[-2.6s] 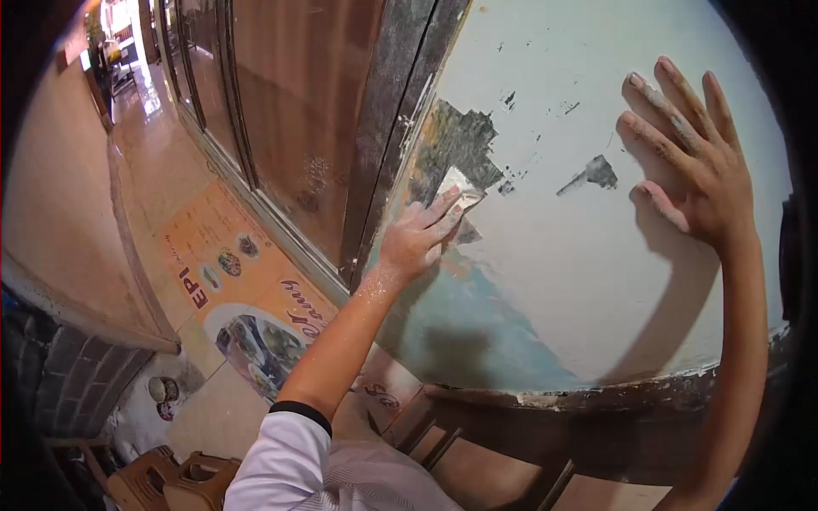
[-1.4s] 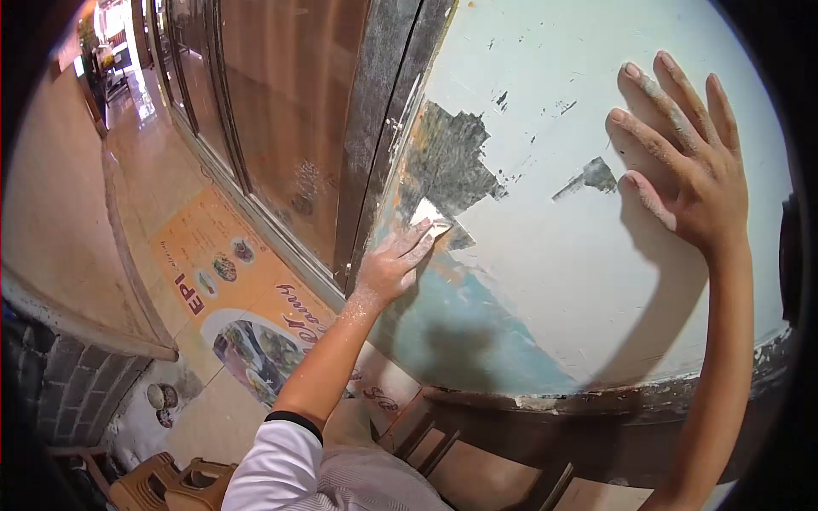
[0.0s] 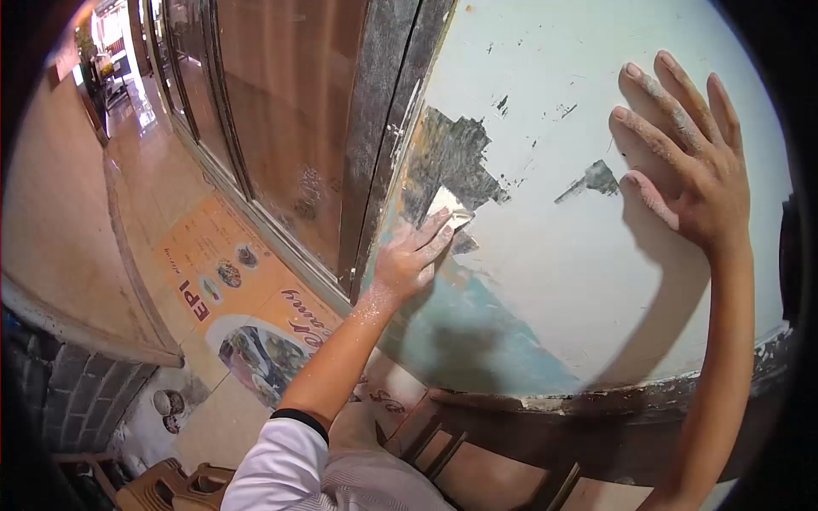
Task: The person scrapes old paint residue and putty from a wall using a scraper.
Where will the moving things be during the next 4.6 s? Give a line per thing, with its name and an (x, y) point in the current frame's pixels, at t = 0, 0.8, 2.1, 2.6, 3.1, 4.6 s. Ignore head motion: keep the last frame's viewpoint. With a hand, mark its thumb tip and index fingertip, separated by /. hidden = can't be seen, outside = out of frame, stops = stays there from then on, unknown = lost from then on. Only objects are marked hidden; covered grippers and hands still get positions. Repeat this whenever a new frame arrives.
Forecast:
small metal scraper: (449, 210) (462, 202) (437, 227) (443, 220) (449, 214) (442, 225)

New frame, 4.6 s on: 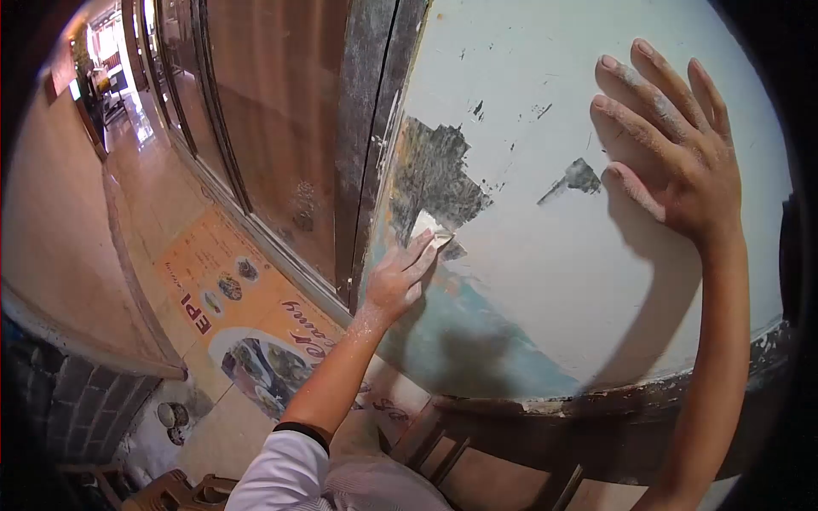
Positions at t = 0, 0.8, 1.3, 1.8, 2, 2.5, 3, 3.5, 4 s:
small metal scraper: (431, 233) (435, 228) (448, 216) (449, 215) (449, 213) (430, 238) (435, 233) stops
left hand: (410, 278)/(431, 248) (415, 271)/(438, 242) (423, 267)/(449, 233) (427, 267)/(450, 231) (428, 265)/(452, 231) (415, 280)/(436, 251) (417, 276)/(439, 248) (419, 277)/(442, 246) (424, 269)/(445, 241)

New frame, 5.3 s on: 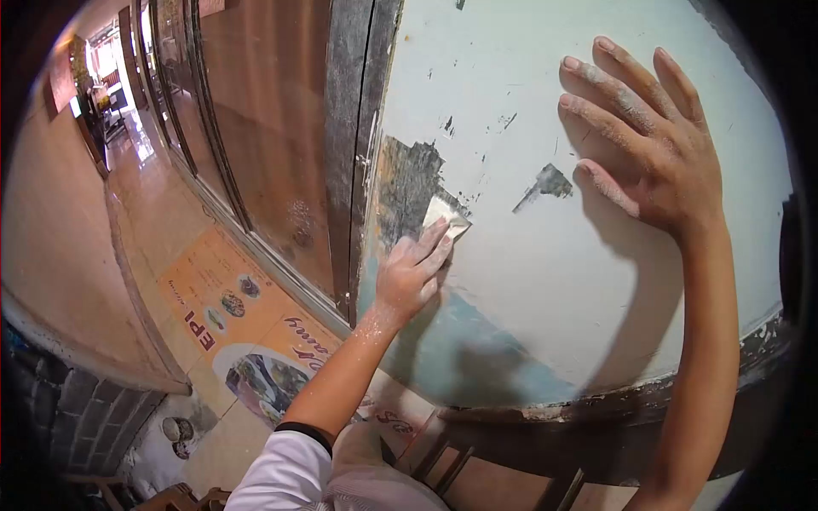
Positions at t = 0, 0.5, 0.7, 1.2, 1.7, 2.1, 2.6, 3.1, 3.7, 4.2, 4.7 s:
small metal scraper: (445, 218) (416, 252) (420, 251) (422, 247) (427, 242) (430, 239) (437, 234) (441, 231) (446, 228) (417, 252) (428, 245)
left hand: (426, 269)/(446, 238) (401, 294)/(421, 265) (404, 294)/(423, 263) (407, 291)/(427, 262) (410, 289)/(431, 258) (417, 283)/(434, 254) (417, 280)/(440, 249) (427, 276)/(448, 244) (430, 276)/(452, 242) (403, 292)/(425, 264) (411, 289)/(432, 259)

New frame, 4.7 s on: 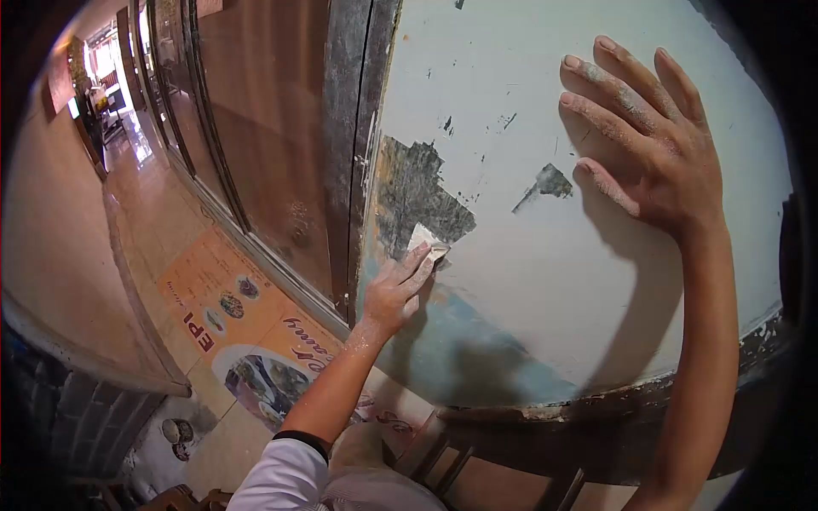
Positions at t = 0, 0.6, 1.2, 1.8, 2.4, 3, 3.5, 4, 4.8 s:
small metal scraper: (427, 245) (437, 235) (445, 232) (455, 220) (421, 255) (424, 252) (430, 246) (435, 242) (442, 234)
left hand: (410, 290)/(431, 259) (421, 283)/(442, 251) (427, 280)/(449, 247) (431, 273)/(454, 238) (401, 299)/(422, 270) (407, 295)/(428, 265) (413, 291)/(436, 260) (420, 285)/(442, 255) (424, 284)/(447, 251)

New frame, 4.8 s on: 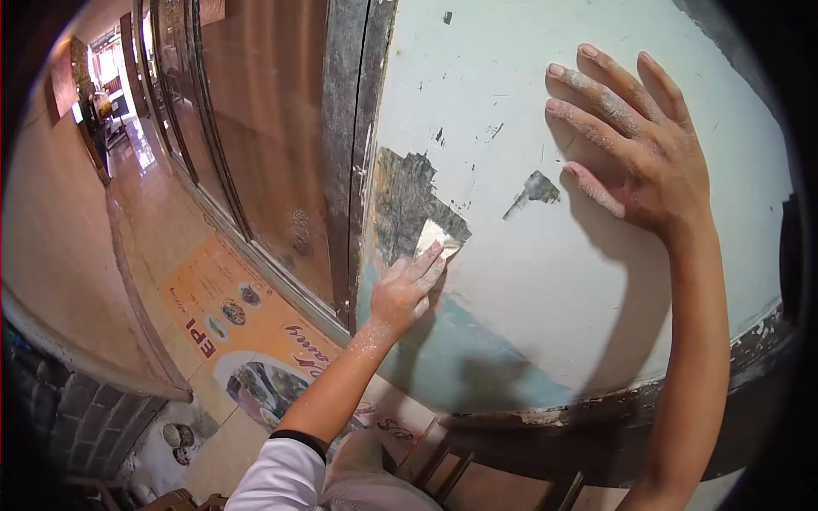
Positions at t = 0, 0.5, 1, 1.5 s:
small metal scraper: (437, 241) (445, 232) (451, 227) (417, 271)
left hand: (420, 290)/(442, 257) (425, 285)/(448, 248) (430, 283)/(455, 245) (403, 313)/(423, 283)

